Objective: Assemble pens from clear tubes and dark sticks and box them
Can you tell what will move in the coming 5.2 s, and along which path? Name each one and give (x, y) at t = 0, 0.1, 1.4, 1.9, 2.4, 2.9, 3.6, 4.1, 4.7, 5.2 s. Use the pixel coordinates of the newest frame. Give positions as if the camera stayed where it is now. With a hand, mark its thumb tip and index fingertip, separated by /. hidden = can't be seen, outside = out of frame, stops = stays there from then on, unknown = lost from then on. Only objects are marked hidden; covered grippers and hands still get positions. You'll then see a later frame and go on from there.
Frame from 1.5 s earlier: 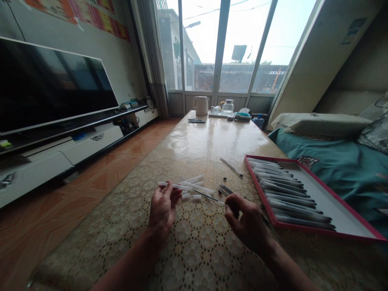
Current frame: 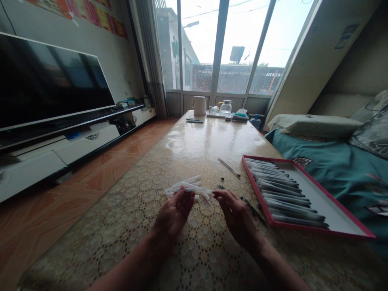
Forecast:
left hand: (187, 190)/(186, 188) (184, 189)/(183, 186) (188, 191)/(186, 191) (191, 191)/(188, 192) (193, 191)/(190, 193) (194, 193)/(192, 193) (194, 191)/(190, 193) (195, 193)/(192, 193) stops
right hand: (219, 200)/(210, 195) (215, 203)/(205, 195) (220, 197)/(216, 198) (213, 203)/(216, 202) (213, 202)/(215, 202) (215, 199)/(216, 207) (216, 202)/(215, 209) (218, 198)/(218, 215) (213, 204)/(215, 209) (217, 202)/(219, 214)

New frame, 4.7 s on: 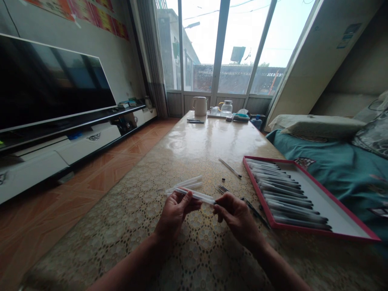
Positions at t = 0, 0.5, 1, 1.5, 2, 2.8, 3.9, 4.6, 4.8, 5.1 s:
left hand: (196, 193)/(193, 194) (197, 194)/(193, 194) (196, 192)/(192, 193) (196, 193)/(193, 193) (195, 192)/(192, 193) (198, 192)/(193, 193) (192, 188)/(189, 189) (189, 188)/(187, 189) stops

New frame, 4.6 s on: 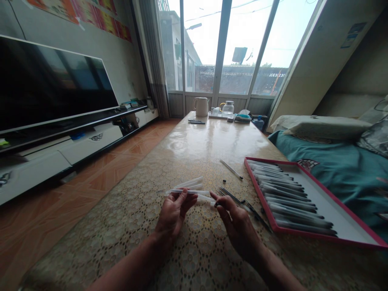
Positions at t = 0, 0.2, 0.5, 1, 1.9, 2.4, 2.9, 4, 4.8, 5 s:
clear pen tube: (190, 192) (190, 192) (190, 191) (197, 195) (198, 197) stops
left hand: (189, 190)/(187, 190) (189, 191)/(187, 190) (188, 190)/(187, 190) (194, 191)/(192, 193) (198, 195)/(196, 195) (197, 193)/(195, 194) (199, 195)/(196, 195) stops
right hand: (220, 208)/(214, 207) (219, 209)/(213, 207) (219, 208)/(214, 206) (221, 205)/(219, 206) (221, 205)/(220, 213) (220, 205)/(218, 209) (221, 204)/(222, 221) (219, 205)/(218, 210) (220, 205)/(222, 218) (221, 202)/(221, 219)

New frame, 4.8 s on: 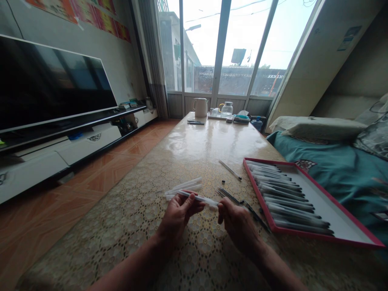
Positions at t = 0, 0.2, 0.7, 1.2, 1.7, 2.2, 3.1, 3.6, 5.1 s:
clear pen tube: (198, 198) (199, 199) (198, 198) (198, 198) (197, 197) (197, 198) (198, 199) (199, 199) (203, 205)
left hand: (198, 195)/(195, 196) (199, 196)/(196, 196) (198, 195)/(195, 195) (197, 194)/(195, 195) (197, 194)/(195, 195) (197, 194)/(194, 195) (198, 195)/(196, 195) (199, 197)/(196, 196) (205, 204)/(205, 202)
right hand: (219, 205)/(221, 219) (220, 203)/(220, 220) (219, 204)/(222, 219) (218, 206)/(220, 219) (219, 207)/(219, 215) (218, 207)/(217, 211) (220, 205)/(219, 217) (220, 202)/(221, 221) (214, 211)/(212, 221)

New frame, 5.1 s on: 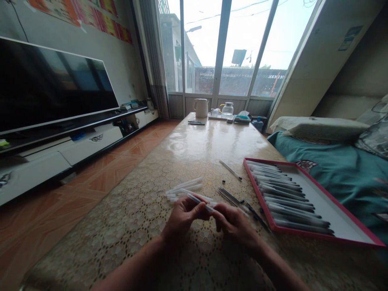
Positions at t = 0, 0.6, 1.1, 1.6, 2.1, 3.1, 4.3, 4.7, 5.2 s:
clear pen tube: (203, 205) (225, 187) (225, 187) (211, 199) (213, 199) (206, 203) (205, 209) (210, 196) (280, 183)
clear pen cap: (213, 205) (213, 205) (212, 200) (185, 192) (185, 197) (191, 196) (193, 203) (199, 188) (268, 180)
left hand: (205, 203)/(205, 201) (207, 222)/(217, 222) (213, 202)/(218, 202) (188, 190)/(186, 191) (195, 201)/(194, 192) (193, 194)/(192, 195) (198, 201)/(197, 202) (196, 195)/(195, 188) (191, 193)/(189, 189)
right hand: (214, 210)/(212, 220) (230, 195)/(227, 204) (229, 195)/(227, 204) (221, 210)/(222, 214) (223, 210)/(223, 214) (220, 214)/(221, 219) (213, 215)/(215, 229) (220, 206)/(220, 215) (289, 190)/(283, 186)

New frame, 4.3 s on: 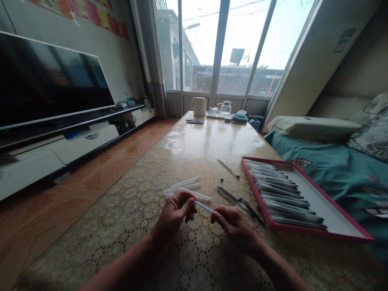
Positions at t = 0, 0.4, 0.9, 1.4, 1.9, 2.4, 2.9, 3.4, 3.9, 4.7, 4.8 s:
clear pen tube: (204, 207) (209, 195) (277, 181) hidden hidden hidden hidden hidden hidden hidden hidden
clear pen cap: (192, 201) (198, 187) (265, 178) hidden hidden hidden hidden hidden hidden hidden hidden
clear pen tube: (196, 195) (196, 195) (196, 195) (196, 195) (197, 195) (193, 194) (185, 194) (183, 194) (170, 188) (193, 197) (195, 198)
dark ink refill stick: hidden hidden hidden hidden hidden hidden (228, 194) (227, 194) (212, 196) (201, 200) (208, 203)
left hand: (197, 200)/(196, 200) (195, 193)/(193, 186) (190, 192)/(188, 188) (189, 190)/(187, 187) (189, 195)/(190, 195) (194, 196)/(194, 194) (184, 189)/(186, 193) (182, 189)/(185, 193) (171, 185)/(172, 188) (192, 192)/(192, 195) (193, 193)/(192, 195)
right hand: (212, 213)/(214, 227) (219, 204)/(218, 213) (286, 188)/(280, 184) (288, 192)/(284, 188) (218, 202)/(213, 200) (213, 201)/(210, 202) (236, 196)/(236, 197) (234, 198)/(234, 199) (218, 201)/(217, 204) (215, 202)/(211, 199) (223, 196)/(214, 195)

